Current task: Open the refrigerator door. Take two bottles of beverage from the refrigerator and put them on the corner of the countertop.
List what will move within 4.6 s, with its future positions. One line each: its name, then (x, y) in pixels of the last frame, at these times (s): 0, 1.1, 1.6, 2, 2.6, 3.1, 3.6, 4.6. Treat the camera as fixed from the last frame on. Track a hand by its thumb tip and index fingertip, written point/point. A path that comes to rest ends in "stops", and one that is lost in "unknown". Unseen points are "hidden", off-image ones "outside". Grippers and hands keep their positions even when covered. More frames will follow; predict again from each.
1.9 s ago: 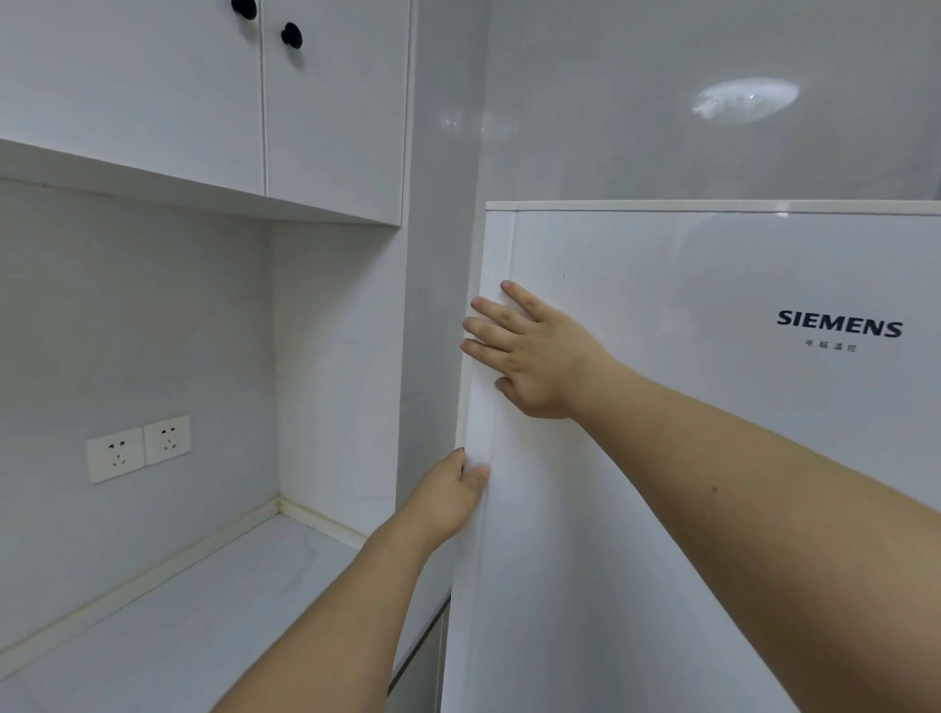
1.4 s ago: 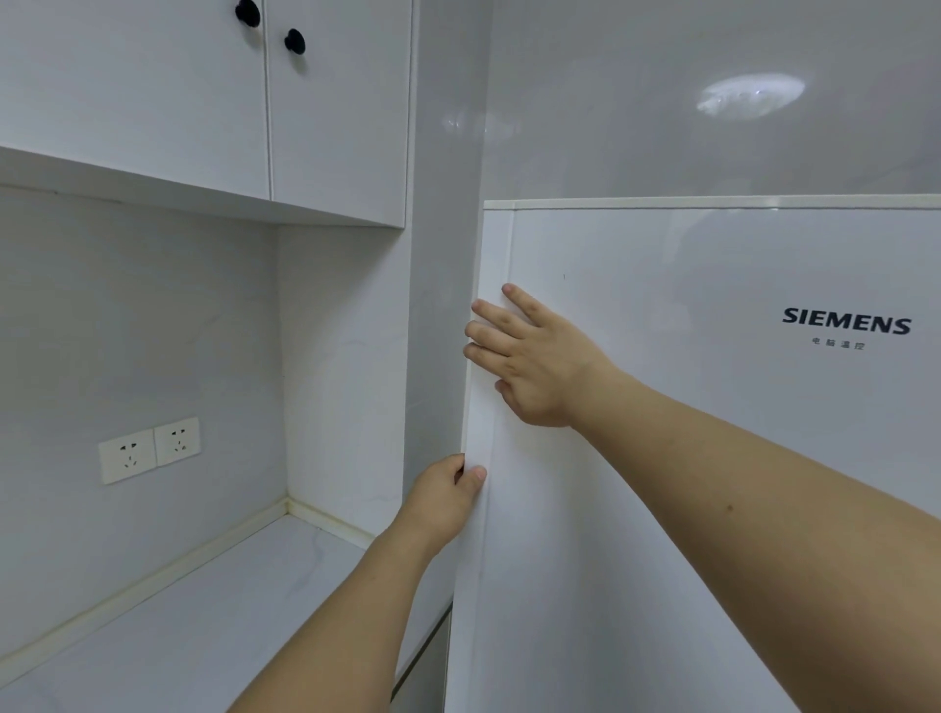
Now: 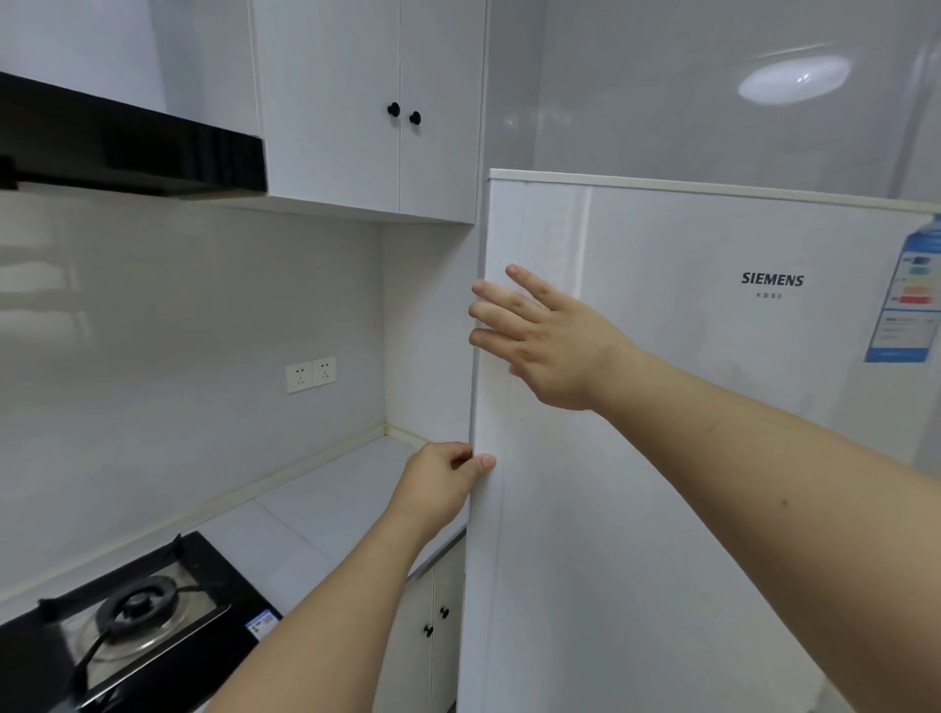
white refrigerator door: (706, 470) (850, 648) (849, 660) (852, 636) (911, 384) stops
left hand: (489, 454)/(494, 468) outside unknown

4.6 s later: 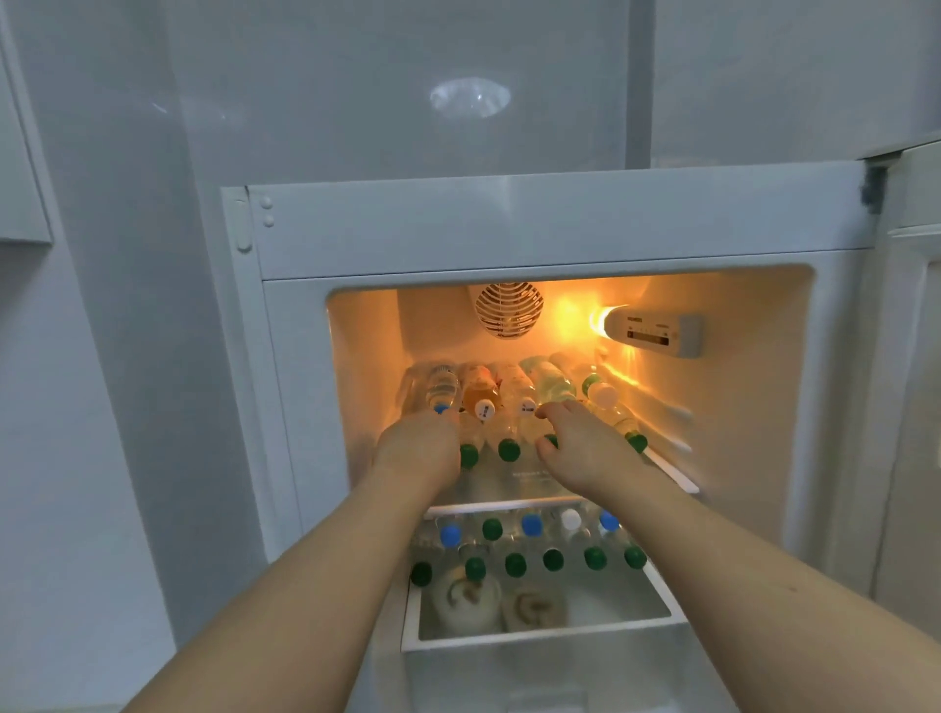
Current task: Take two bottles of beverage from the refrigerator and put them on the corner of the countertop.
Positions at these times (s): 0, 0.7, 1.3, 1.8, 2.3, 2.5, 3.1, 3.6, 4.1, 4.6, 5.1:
water bottle with dark blue cap and label: (441, 390) (444, 385) (442, 386) (445, 396) (440, 474) (376, 551) hidden hidden hidden hidden hidden
yellow drink bottle with white cap: (479, 391) (477, 384) (489, 375) (510, 396) (543, 452) (526, 514) outside hidden hidden hidden hidden
left hand: (445, 438)/(448, 427) (444, 403)/(429, 403) (453, 368)/(437, 354) (446, 331)/(428, 330) (441, 356)/(415, 357) (365, 378)/(336, 382) unknown
right hand: (534, 434)/(532, 403) (491, 437)/(483, 405) (484, 364)/(491, 345) (531, 321)/(541, 321) (549, 338)/(552, 344) (528, 362)/(528, 379) outside unknown

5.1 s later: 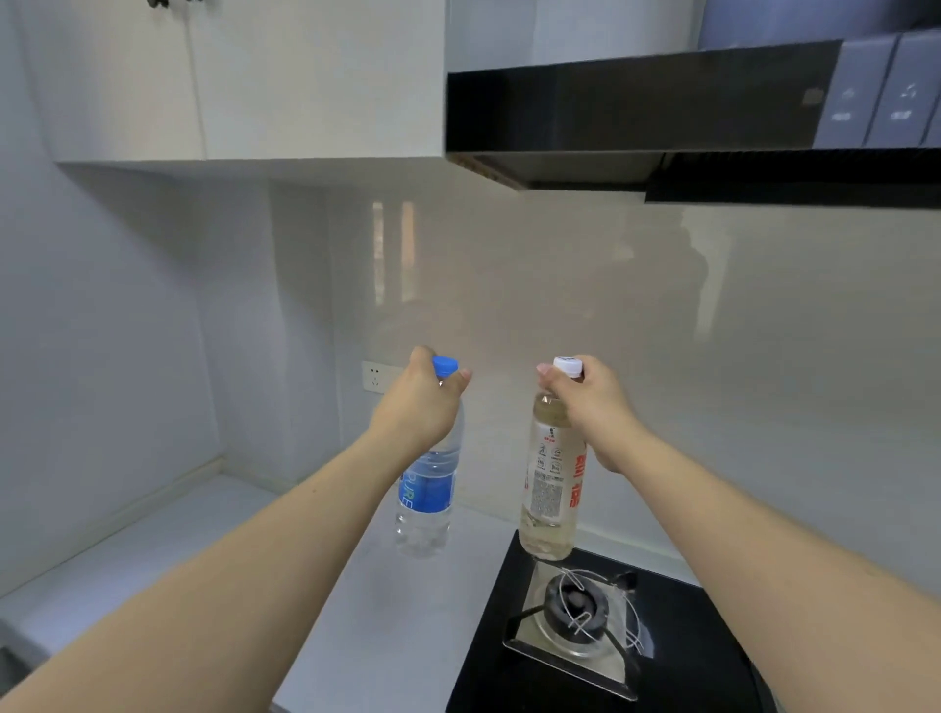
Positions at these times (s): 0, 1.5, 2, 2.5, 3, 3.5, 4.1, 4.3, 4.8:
water bottle with dark blue cap and label: (431, 463) (223, 409) (173, 431) (175, 443) (179, 439) (183, 438) (181, 429) stops
yellow drink bottle with white cap: (556, 465) (276, 403) (222, 417) (205, 424) (198, 424) (198, 422) (198, 413) stops
left hand: (462, 362)/(438, 361) (231, 381)/(218, 388) (178, 418)/(169, 420) (180, 433)/(174, 432) (186, 426)/(178, 427) (192, 425)/(183, 427) (183, 410)/(176, 403) (188, 394)/(180, 386) (260, 364)/(254, 352)
right hand: (541, 362)/(547, 371) (273, 386)/(284, 388) (224, 412)/(232, 411) (209, 422)/(215, 420) (196, 419)/(201, 417) (202, 420)/(199, 413) (213, 409)/(224, 399) (220, 399)/(229, 386) (285, 378)/(293, 361)

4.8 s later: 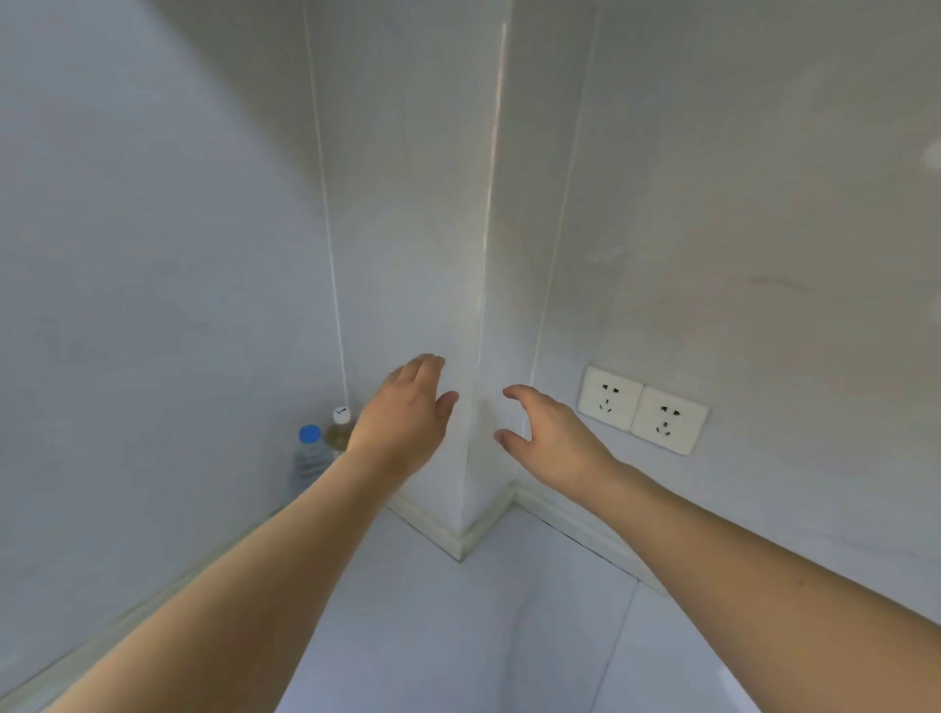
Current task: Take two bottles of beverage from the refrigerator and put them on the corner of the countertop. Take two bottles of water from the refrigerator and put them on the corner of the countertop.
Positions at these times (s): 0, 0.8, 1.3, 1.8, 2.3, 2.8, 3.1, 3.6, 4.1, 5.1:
left hand: (450, 389)/(436, 357) outside unknown
right hand: (497, 426)/(505, 384) outside unknown

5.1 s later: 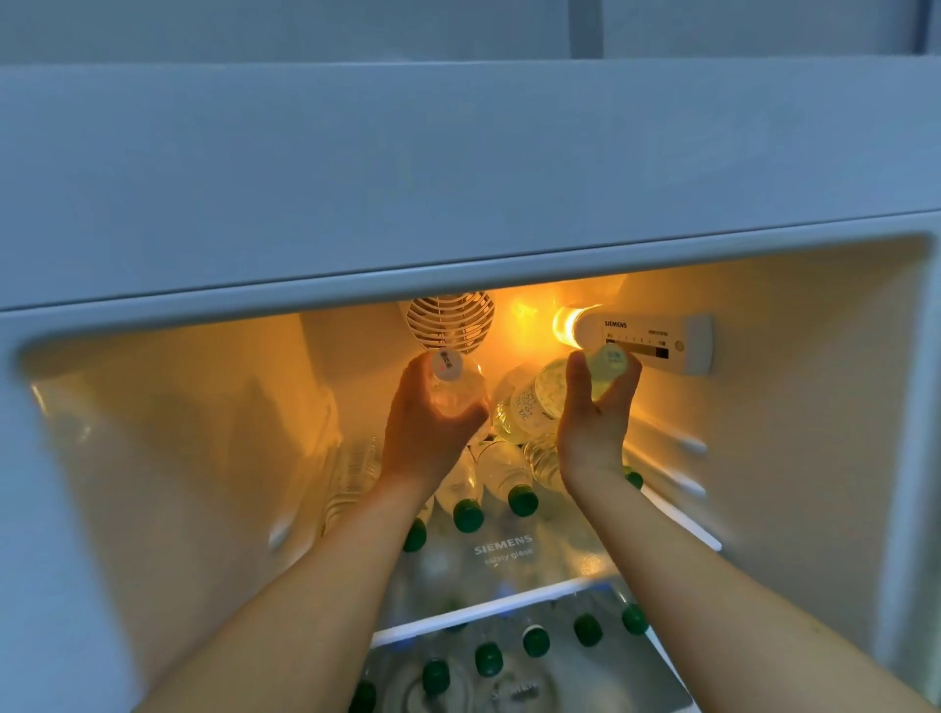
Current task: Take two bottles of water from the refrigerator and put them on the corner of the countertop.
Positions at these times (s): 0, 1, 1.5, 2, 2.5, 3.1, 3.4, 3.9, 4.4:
clear bottle with white cap and black lettering: (456, 397) (325, 599) hidden hidden hidden hidden hidden hidden hidden
pale blue bottle with light blue cap: (551, 394) (518, 566) outside hidden hidden hidden hidden hidden hidden
left hand: (491, 394)/(450, 357) (384, 506)/(284, 448) unknown
right hand: (576, 355)/(614, 333) (545, 402)/(544, 428) unknown

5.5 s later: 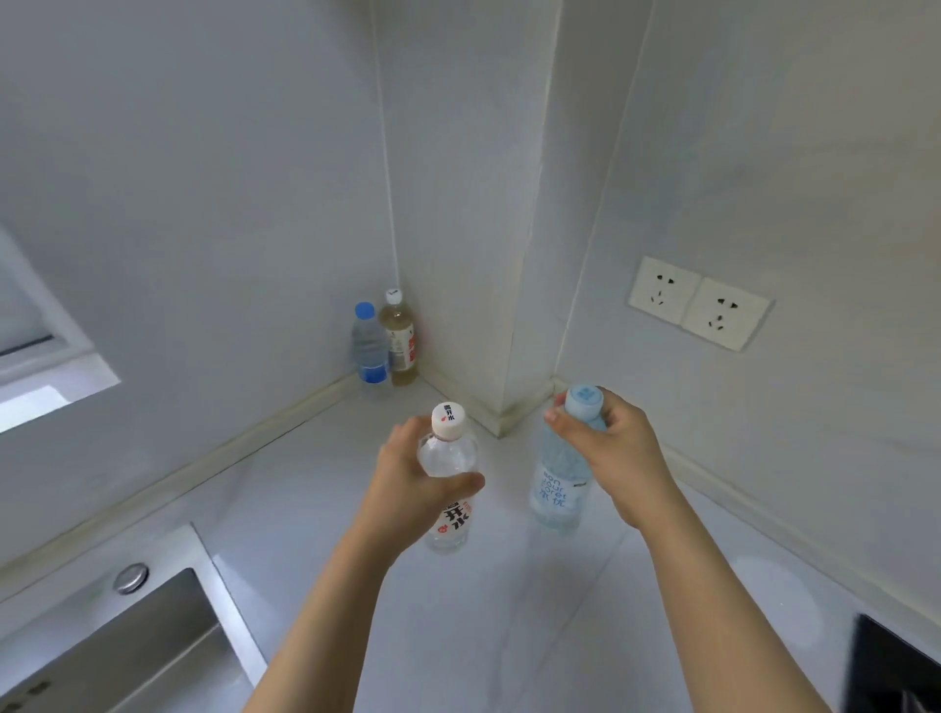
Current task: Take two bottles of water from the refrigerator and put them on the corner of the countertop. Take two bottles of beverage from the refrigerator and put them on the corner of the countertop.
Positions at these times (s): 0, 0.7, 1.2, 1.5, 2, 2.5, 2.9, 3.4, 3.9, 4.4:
clear bottle with white cap and black lettering: (448, 478) (292, 388) (288, 387) (296, 402) (307, 383) (307, 383) (305, 380) (305, 380) hidden hidden
pale blue bottle with light blue cap: (566, 462) (363, 372) (339, 375) (341, 370) (337, 366) (339, 367) (339, 367) (339, 367) hidden hidden
left hand: (484, 478)/(455, 424) (315, 393)/(290, 364) (309, 396)/(288, 367) (315, 424)/(296, 410) (323, 403)/(303, 394) (325, 411)/(301, 409) (363, 415)/(344, 390) (609, 464)/(604, 417) outside unknown
right hand: (545, 410)/(553, 409) (336, 347)/(343, 342) (309, 346)/(329, 349) (320, 340)/(331, 346) (317, 337)/(327, 333) (348, 357)/(348, 339) (450, 407)/(461, 378) (697, 522)/(721, 482) outside unknown

